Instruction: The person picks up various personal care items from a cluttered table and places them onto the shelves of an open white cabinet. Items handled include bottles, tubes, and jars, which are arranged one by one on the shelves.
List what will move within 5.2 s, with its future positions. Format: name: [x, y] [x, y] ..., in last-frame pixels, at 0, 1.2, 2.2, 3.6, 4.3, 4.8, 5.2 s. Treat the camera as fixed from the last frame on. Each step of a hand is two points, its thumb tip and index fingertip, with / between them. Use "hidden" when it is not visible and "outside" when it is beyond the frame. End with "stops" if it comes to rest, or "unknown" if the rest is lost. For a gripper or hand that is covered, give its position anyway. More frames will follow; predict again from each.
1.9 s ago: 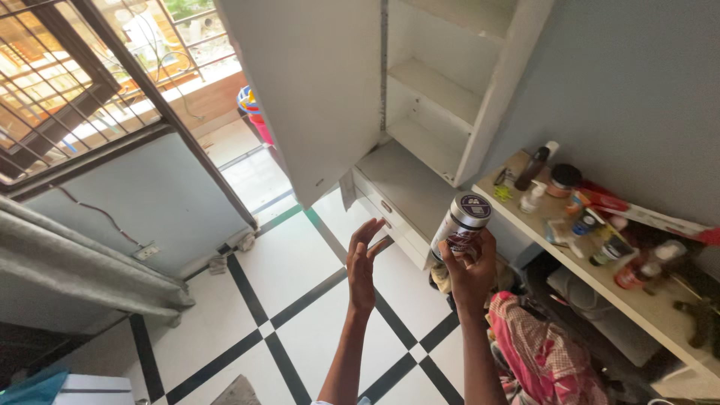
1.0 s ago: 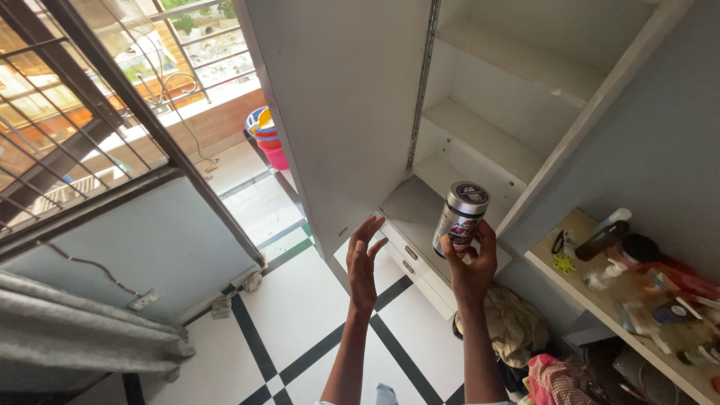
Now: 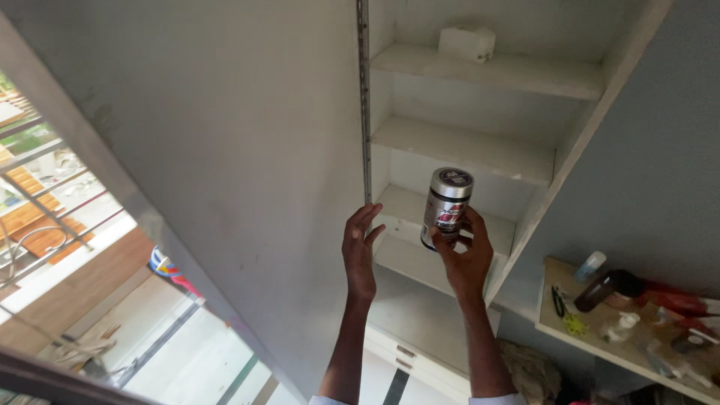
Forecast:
silver supplement jar with red label: [446, 208] [398, 32] [391, 11] stops
white plastic dispenser: [466, 44] [466, 44] [466, 44] [442, 45] outside outside outside
left hand: [356, 230]/[369, 205] [340, 76]/[352, 65] [338, 64]/[351, 54] [370, 74]/[387, 62] [370, 21]/[383, 4] outside outside
right hand: [431, 229]/[460, 206] [379, 44]/[407, 24] [385, 23]/[410, 1] [444, 43]/[455, 36] outside outside outside

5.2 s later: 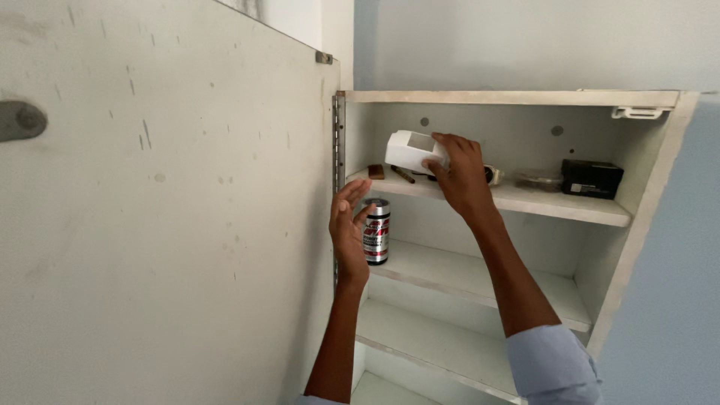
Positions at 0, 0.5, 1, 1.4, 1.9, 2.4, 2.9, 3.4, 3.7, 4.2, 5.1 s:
white plastic dispenser: [416, 152] [400, 162] [400, 162] [400, 162] hidden hidden hidden hidden hidden hidden hidden
left hand: [342, 200]/[359, 179] [342, 214]/[359, 194] [349, 287]/[361, 260] [363, 397]/[375, 361] outside outside outside outside outside outside outside
right hand: [424, 163]/[434, 136] [425, 156]/[435, 134] [456, 242]/[453, 226] [456, 370]/[442, 339] outside outside outside outside outside outside outside

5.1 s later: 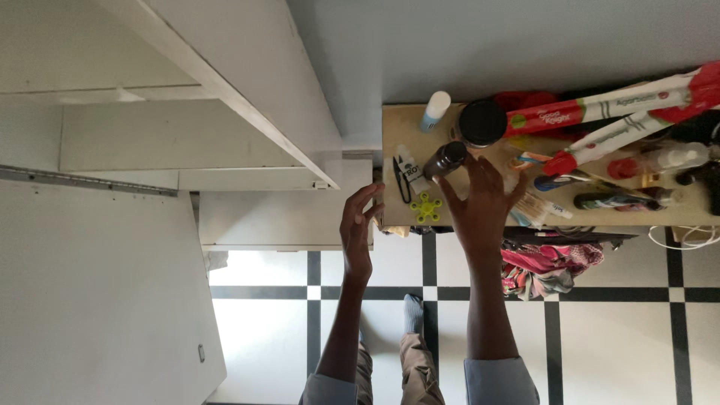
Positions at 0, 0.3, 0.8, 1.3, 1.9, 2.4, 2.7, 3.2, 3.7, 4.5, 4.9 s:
dark brown bottle with black cap: [444, 160] [447, 162] [443, 191] [362, 269] [153, 322] outside outside outside outside outside outside
left hand: [360, 215]/[372, 188] [357, 220]/[369, 191] [327, 259]/[340, 220] outside/[260, 328] outside outside outside outside outside outside outside
right hand: [437, 180]/[465, 156] [441, 177]/[467, 159] [440, 213]/[463, 184] [358, 316]/[373, 264] [126, 401]/[138, 332] outside outside outside outside outside outside

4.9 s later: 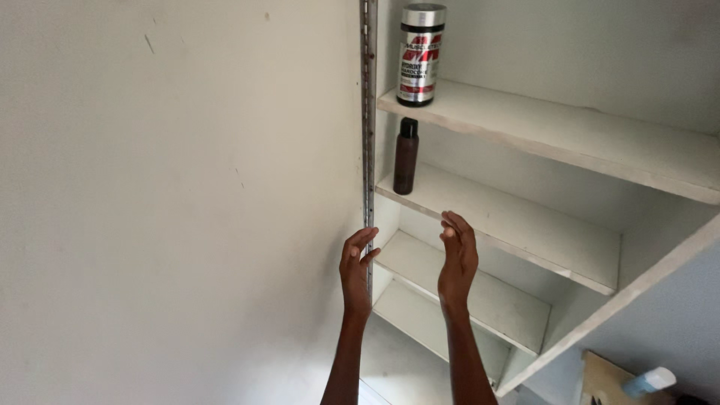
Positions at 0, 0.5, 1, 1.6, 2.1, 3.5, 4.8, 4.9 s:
small light blue bottle with white cap: [648, 382] [648, 382] [648, 382] [648, 382] [648, 382] [648, 382] outside outside
left hand: [354, 245]/[369, 228] [357, 321]/[372, 293] outside/[423, 385] outside outside outside [610, 404]/[603, 391] [610, 404]/[603, 391]
right hand: [450, 229]/[450, 213] [477, 305]/[462, 279] outside/[539, 387] outside outside outside outside/[675, 397] outside/[676, 398]

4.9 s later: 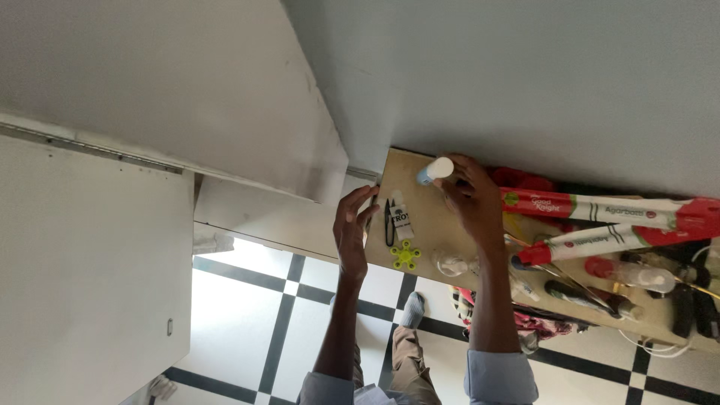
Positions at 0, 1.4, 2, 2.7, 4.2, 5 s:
small light blue bottle with white cap: [434, 171] [202, 294] [73, 246] outside outside outside
left hand: [350, 212]/[365, 188] outside/[69, 367] outside outside outside outside/[29, 262]
right hand: [438, 184]/[446, 159] [166, 342]/[175, 297] outside/[4, 243] outside outside [110, 245]/[128, 196]

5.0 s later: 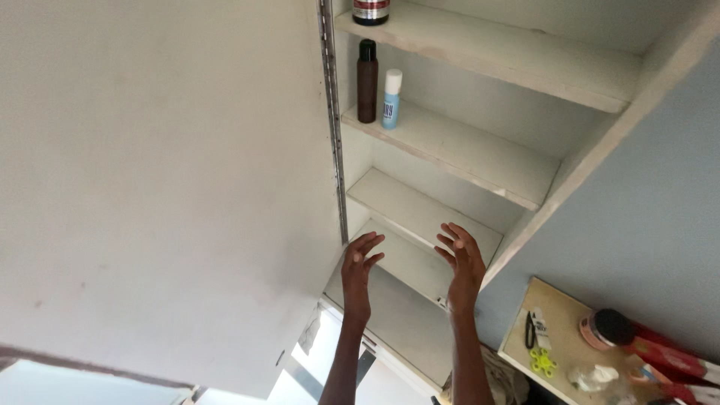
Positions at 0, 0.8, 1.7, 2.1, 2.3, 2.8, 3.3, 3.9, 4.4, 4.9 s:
left hand: [358, 249]/[373, 232] outside/[468, 368] outside outside outside outside outside outside outside outside
right hand: [459, 239]/[452, 223] outside/[583, 389] outside outside outside outside outside outside outside outside

